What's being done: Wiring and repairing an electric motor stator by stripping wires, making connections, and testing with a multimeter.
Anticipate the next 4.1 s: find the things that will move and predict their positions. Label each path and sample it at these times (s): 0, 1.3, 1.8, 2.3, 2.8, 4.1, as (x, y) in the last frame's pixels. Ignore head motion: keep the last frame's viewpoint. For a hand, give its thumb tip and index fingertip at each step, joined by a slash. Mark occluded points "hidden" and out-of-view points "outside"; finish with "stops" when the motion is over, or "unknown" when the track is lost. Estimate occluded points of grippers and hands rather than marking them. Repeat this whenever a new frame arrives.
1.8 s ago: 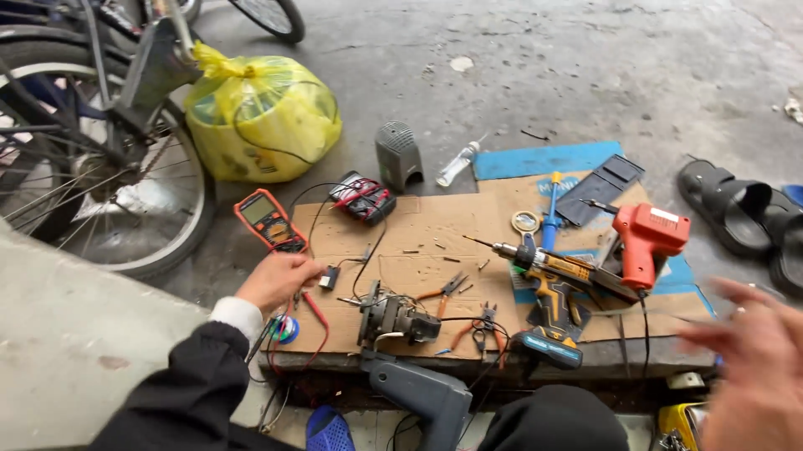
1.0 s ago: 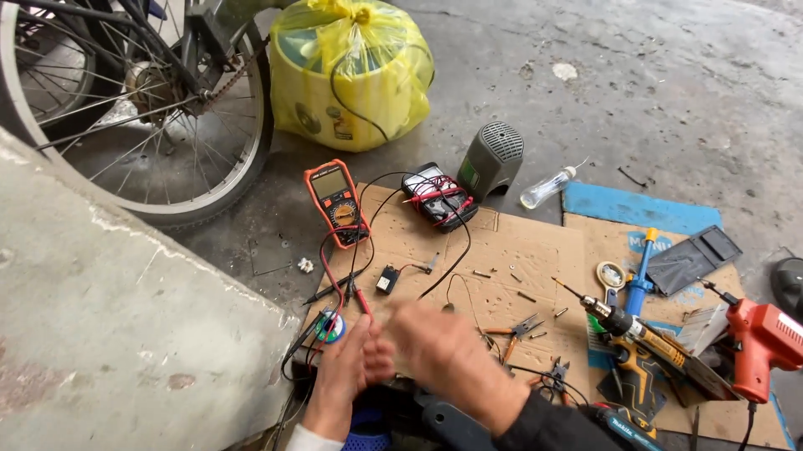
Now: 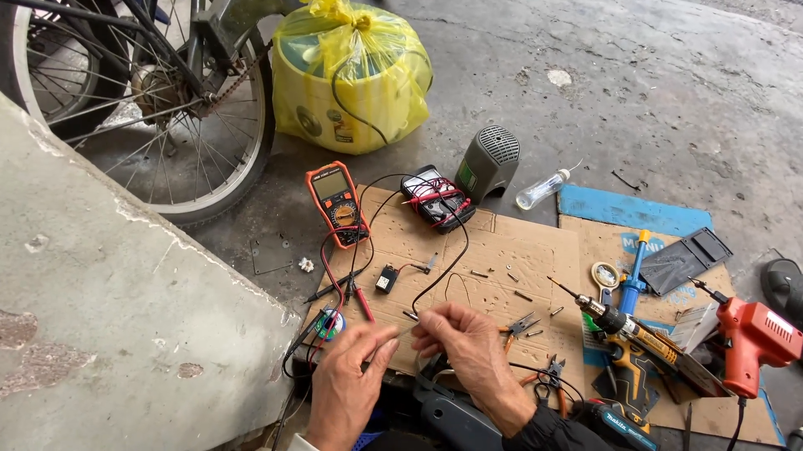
round motor end cover with rotor shaft: (425, 348) (442, 332) (441, 330) (441, 329) (441, 330) (439, 337)
thin gray wire piece: (404, 331) (365, 322) (363, 318) (363, 317) (364, 318) (383, 300)
left hand: (396, 347)/(397, 334) (387, 321)/(393, 327) (386, 319)/(390, 323) (393, 319)/(395, 323) (396, 318)/(400, 325) (403, 307)/(416, 309)
right hand: (422, 315)/(417, 325) (435, 343)/(454, 304) stops

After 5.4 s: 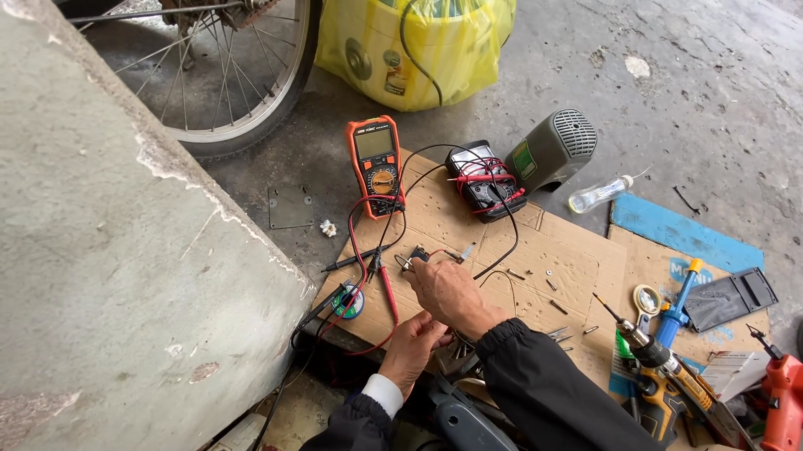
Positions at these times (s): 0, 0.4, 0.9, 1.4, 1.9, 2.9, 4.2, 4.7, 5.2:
thin gray wire piece: (406, 262) (420, 254) (460, 257) (542, 231) outside outside outside outside hidden
left hand: (447, 318)/(453, 324) (459, 329)/(456, 326) (459, 328)/(455, 320) (428, 325)/(427, 320) (558, 278)/(557, 278) unknown
right hand: (407, 275)/(425, 279) (420, 266)/(435, 278) (461, 256)/(454, 275) (535, 260)/(519, 275) outside/(787, 449) outside outside outside outside

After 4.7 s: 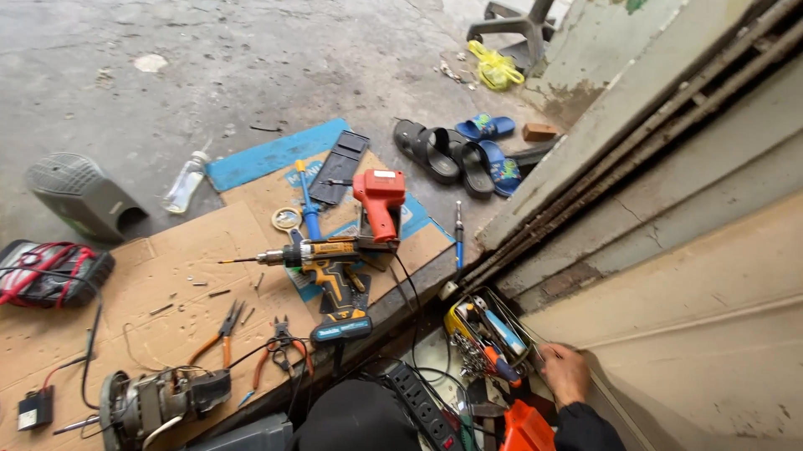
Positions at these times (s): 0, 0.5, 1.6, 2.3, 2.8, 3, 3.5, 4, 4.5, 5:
fan motor stator body: (167, 401) (167, 401) (184, 396) (174, 409) (173, 414) (173, 412) (175, 413) (170, 415) (180, 414) (169, 422)
round motor end cover with rotor shaft: (117, 413) (117, 413) (139, 411) (117, 427) (129, 431) (129, 431) (132, 431) (155, 420) (156, 418) (141, 421)
right hand: (542, 348)/(540, 351) (522, 342)/(516, 348) (173, 408)/(210, 372) (158, 404)/(195, 392) (125, 425)/(186, 372) (84, 442)/(161, 375) outside/(121, 435) outside/(125, 414) outside/(141, 397) outside

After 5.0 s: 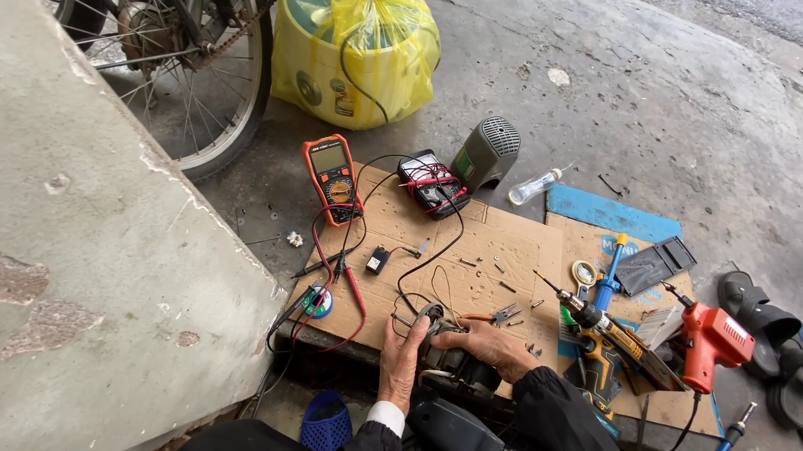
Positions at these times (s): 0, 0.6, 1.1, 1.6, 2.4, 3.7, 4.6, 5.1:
fan motor stator body: (452, 353) (450, 353) (450, 351) (451, 351) (450, 346) (469, 352) (472, 356) (473, 357)
left hand: (424, 319)/(389, 315) (424, 317)/(389, 316) (425, 316)/(388, 316) (422, 316)/(391, 314) (423, 320)/(404, 321) (442, 356)/(433, 325) (444, 352)/(420, 321) (450, 341)/(417, 324)
right hand: (432, 338)/(432, 339) (432, 337)/(435, 343) (433, 346)/(435, 334) (433, 342)/(440, 334) (433, 357)/(450, 337) (452, 349)/(452, 346) (457, 367)/(467, 338) (454, 359)/(467, 334)

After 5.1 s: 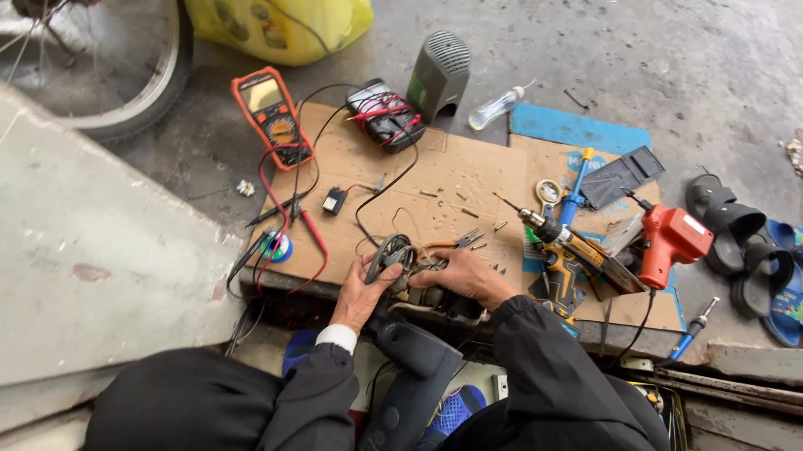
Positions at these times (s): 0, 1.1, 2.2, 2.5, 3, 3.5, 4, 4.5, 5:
fan motor stator body: (423, 276) (418, 274) (446, 290) (466, 329) (480, 358) (474, 357) (472, 358) (463, 359) (473, 362)
round motor end cover with rotor shaft: (390, 261) (384, 263) (395, 275) (412, 311) (423, 341) (421, 337) (417, 334) (407, 330) (410, 332)
left hand: (405, 266)/(377, 256) (395, 262)/(373, 258) (408, 283)/(382, 264) (432, 331)/(389, 292) (446, 376)/(396, 321) (438, 372)/(390, 315) (433, 368)/(391, 311) (424, 358)/(381, 305) (424, 364)/(386, 310)
right hand: (399, 276)/(420, 257) (401, 293)/(420, 259) (427, 315)/(449, 260) (449, 360)/(459, 290) (459, 392)/(474, 312) (460, 392)/(474, 316) (457, 392)/(469, 323) (442, 391)/(460, 323) (454, 395)/(467, 322)

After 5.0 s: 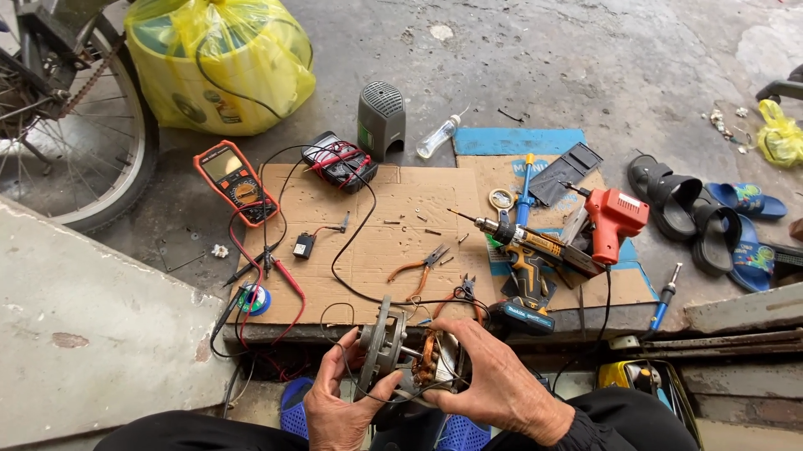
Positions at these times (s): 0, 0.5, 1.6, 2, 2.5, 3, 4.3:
round motor end cover with rotor shaft: (383, 347) (384, 345) (373, 345) (374, 339) (372, 337) stops
left hand: (399, 374)/(358, 332) (398, 371)/(361, 331) (381, 367)/(354, 333) (392, 370)/(359, 332) (387, 362)/(359, 331) (378, 361)/(351, 331) (374, 352)/(356, 326)
right hand: (428, 396)/(430, 325) (432, 392)/(433, 321) (429, 386)/(436, 307) (431, 389)/(435, 309) (427, 388)/(437, 316) stops

